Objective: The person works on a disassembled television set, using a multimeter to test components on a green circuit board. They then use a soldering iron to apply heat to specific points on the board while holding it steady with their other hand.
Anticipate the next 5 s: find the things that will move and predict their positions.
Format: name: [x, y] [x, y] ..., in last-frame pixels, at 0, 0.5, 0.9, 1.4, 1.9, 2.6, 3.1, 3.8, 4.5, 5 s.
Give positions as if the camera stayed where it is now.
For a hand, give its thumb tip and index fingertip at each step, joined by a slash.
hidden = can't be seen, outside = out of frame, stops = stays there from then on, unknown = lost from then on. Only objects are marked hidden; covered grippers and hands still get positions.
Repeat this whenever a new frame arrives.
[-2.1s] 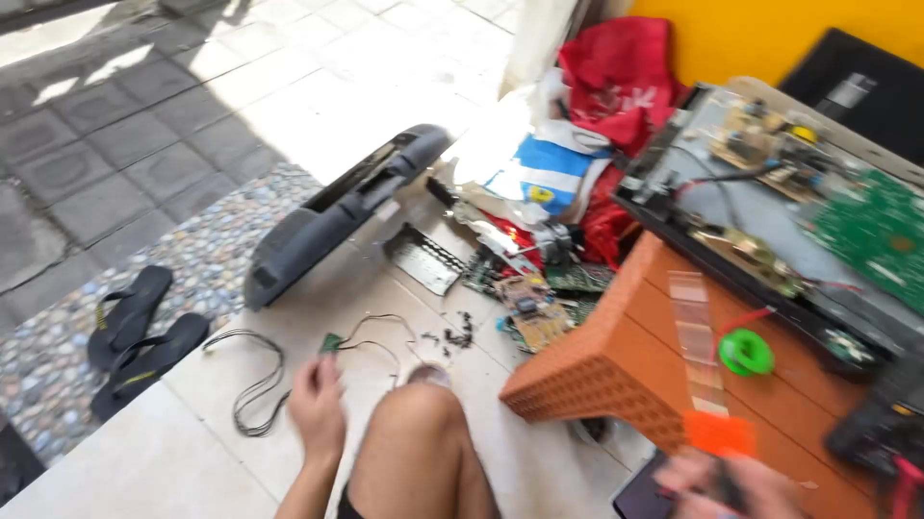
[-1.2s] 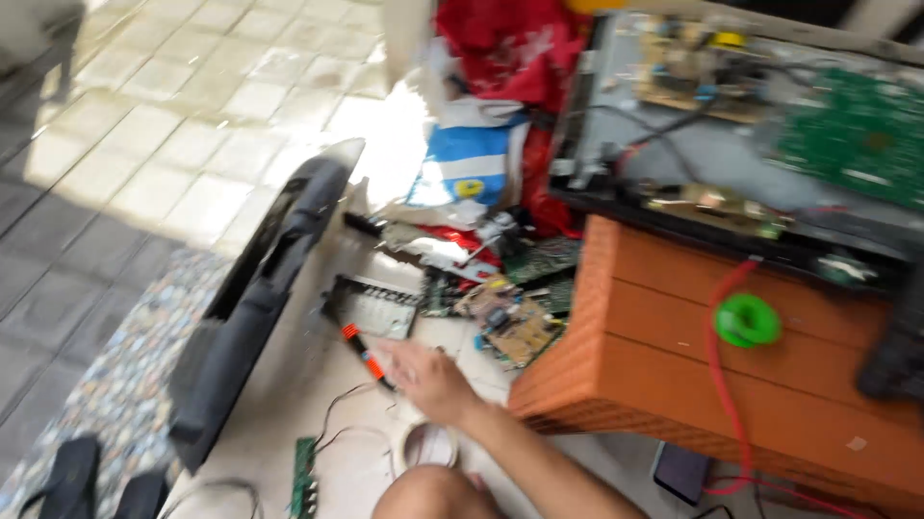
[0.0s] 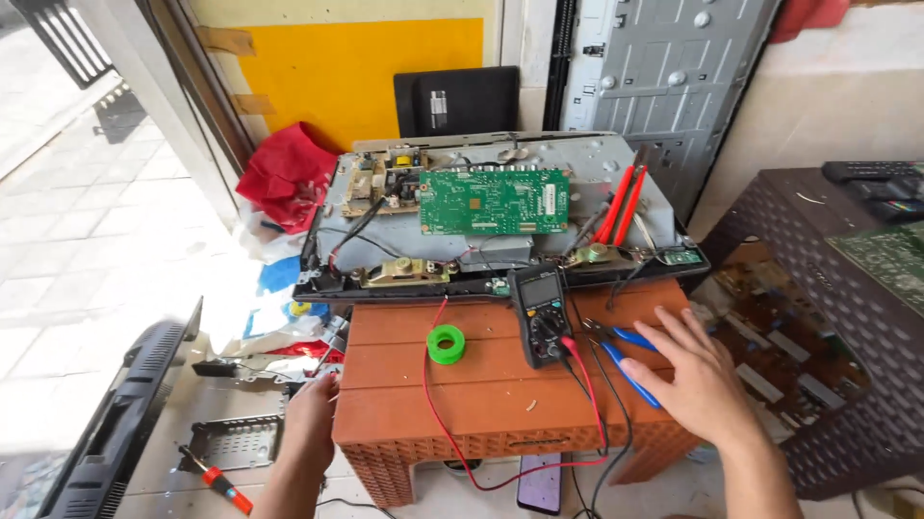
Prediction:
blue-handled wire cutters: [618, 350] [641, 343] [666, 311] [581, 145] [574, 176] [554, 188] [552, 189] [548, 189] [551, 191] [545, 196]
short thin white wire: hidden hidden hidden [527, 166] [537, 190] [524, 173] [523, 174] [523, 175] [503, 165] [519, 174]
left hand: [334, 385]/[340, 389] [348, 380]/[356, 383] [278, 299]/[291, 302] [507, 161]/[509, 155] [527, 194]/[533, 187] [521, 182]/[521, 180] [520, 183]/[519, 181] [522, 184]/[521, 185] [497, 176]/[502, 167] [514, 182]/[510, 177]
right hand: [627, 367]/[635, 325] [642, 377]/[650, 325] [665, 331]/[664, 288] [557, 161]/[564, 125] [553, 184]/[560, 155] [533, 191]/[532, 159] [530, 192]/[528, 160] [528, 194]/[524, 166] [532, 193]/[533, 160] [527, 202]/[524, 181]

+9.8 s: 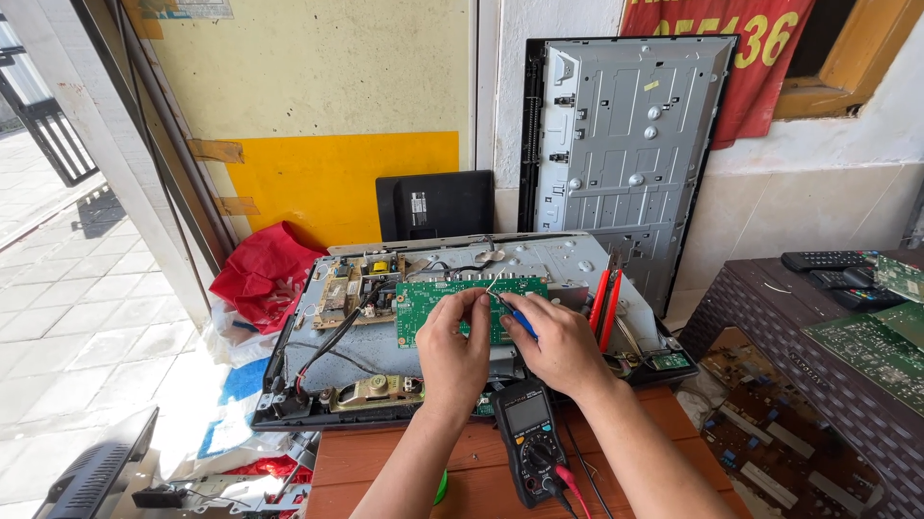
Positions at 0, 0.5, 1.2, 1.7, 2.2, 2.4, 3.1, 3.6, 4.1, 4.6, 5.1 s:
blue-handled wire cutters: [520, 317] [518, 318] [517, 319] [522, 316] [602, 283] [593, 284] [574, 295] [554, 304] [574, 294] [575, 295] [563, 295]
short thin white wire: [491, 287] [491, 286] [491, 291] [493, 292] [497, 309] [498, 307] [520, 291] [536, 280] [517, 294] [528, 291] [495, 281]
left hand: [482, 297]/[485, 296] [481, 297]/[486, 296] [483, 301]/[486, 309] [484, 302]/[495, 316] [495, 312]/[498, 321] [495, 310]/[497, 320] outside [533, 291]/[525, 273] [499, 291]/[504, 296] [510, 295]/[512, 283] [491, 287]/[492, 290]
right hand: [502, 318]/[497, 297] [502, 318]/[497, 300] [502, 319]/[501, 303] [517, 305]/[519, 313] [603, 265]/[587, 278] [602, 266]/[576, 277] [582, 270]/[553, 292] [562, 282]/[535, 308] [540, 294]/[536, 290] [538, 293]/[534, 295] [568, 284]/[563, 277]

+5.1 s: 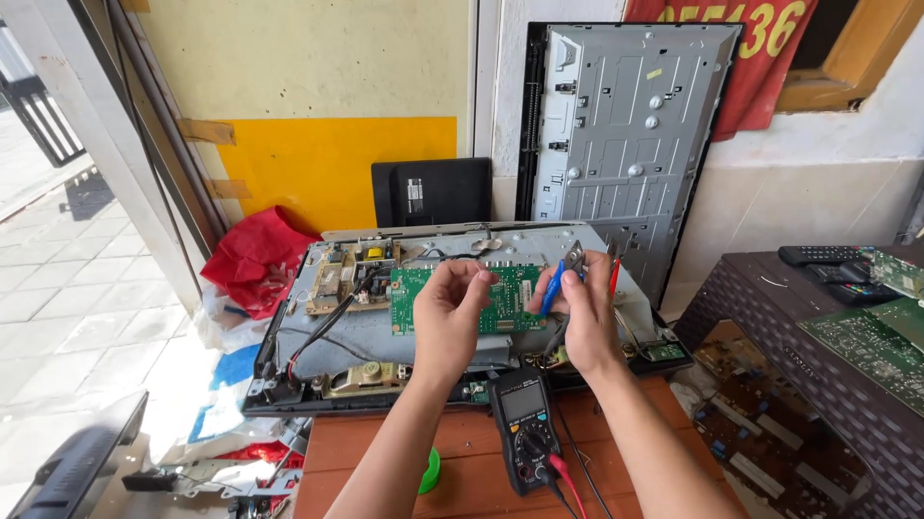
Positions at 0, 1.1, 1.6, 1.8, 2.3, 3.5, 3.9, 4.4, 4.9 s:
blue-handled wire cutters: [560, 283] [528, 308] [531, 303] [525, 301] [522, 303] [520, 303] [519, 303] [520, 302] [570, 274]
short thin white wire: [491, 267] [479, 259] [485, 257] [486, 259] [489, 263] [487, 266] [490, 264] [485, 268] [507, 283]
left hand: [487, 274]/[488, 276] [470, 271]/[475, 268] [478, 271]/[483, 267] [479, 272]/[482, 265] [483, 276]/[485, 268] [479, 275]/[481, 272] [481, 275]/[483, 272] [481, 274]/[481, 274] [499, 287]/[503, 287]
right hand: [565, 271]/[561, 265] [509, 302]/[527, 301] [515, 298]/[526, 304] [509, 297]/[521, 305] [510, 300]/[525, 314] [509, 302]/[522, 317] [508, 298]/[519, 315] [511, 303]/[524, 317] [558, 269]/[557, 295]

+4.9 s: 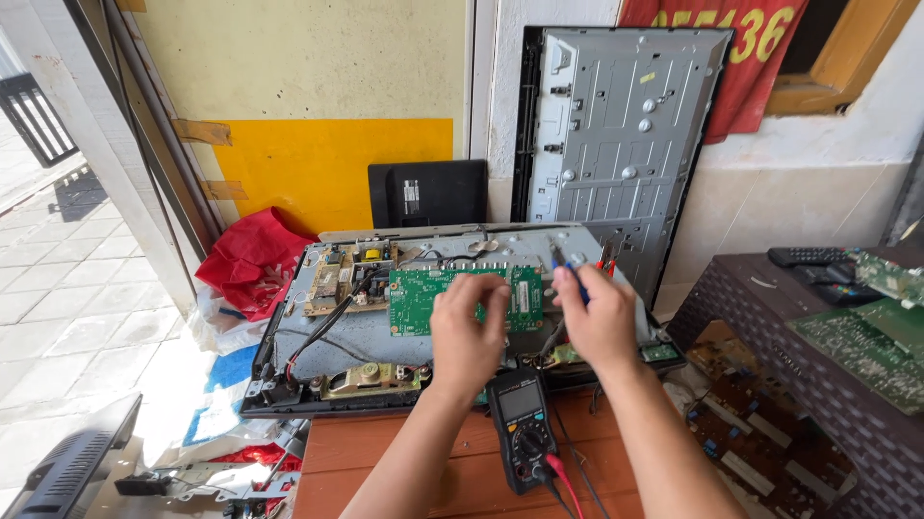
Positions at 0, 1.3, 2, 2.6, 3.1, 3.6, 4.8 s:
blue-handled wire cutters: [569, 275] [523, 303] [519, 304] [517, 303] [517, 302] [518, 305] [569, 278]
short thin white wire: [507, 284] [498, 277] [496, 276] [496, 271] [490, 272] [487, 274] [499, 284]
left hand: [500, 288]/[503, 288] [484, 278]/[485, 277] [481, 278]/[484, 279] [480, 278]/[483, 279] [483, 280]/[485, 281] [480, 281]/[484, 284] [489, 289]/[494, 291]
right hand: [557, 270]/[556, 296] [509, 300]/[521, 309] [510, 304]/[518, 312] [510, 305]/[520, 315] [510, 305]/[523, 317] [510, 306]/[525, 319] [569, 268]/[562, 288]

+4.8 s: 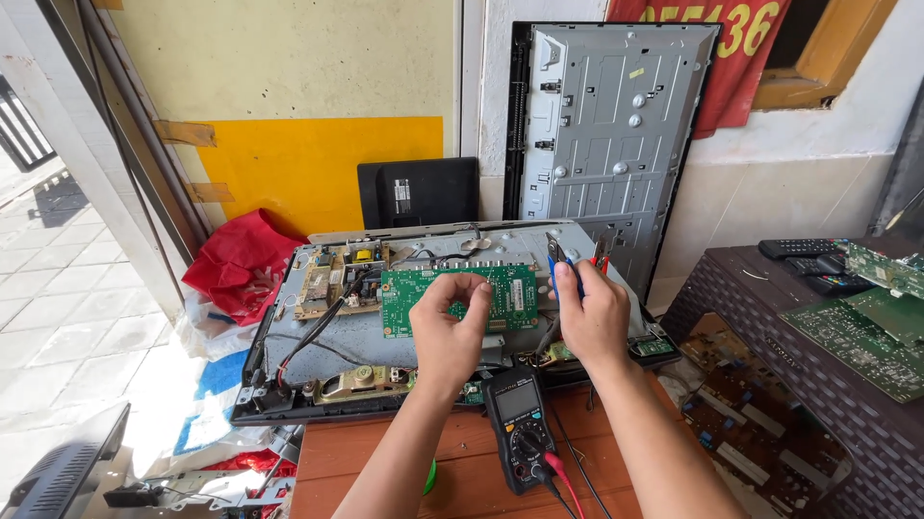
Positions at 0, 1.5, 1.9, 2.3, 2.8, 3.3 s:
blue-handled wire cutters: [562, 274] [556, 365] stops
short thin white wire: [491, 281] [513, 296] [512, 293] [512, 289] [590, 256] [568, 257]
left hand: [481, 287]/[487, 288] [508, 303]/[507, 301] [503, 296]/[508, 293] [492, 296]/[495, 295] [516, 333]/[517, 322] [463, 391]/[454, 372]
right hand: [561, 263]/[555, 284] [523, 289]/[517, 291] [521, 293]/[515, 297] [530, 288]/[524, 292] [597, 255]/[593, 258] [572, 261]/[569, 264]

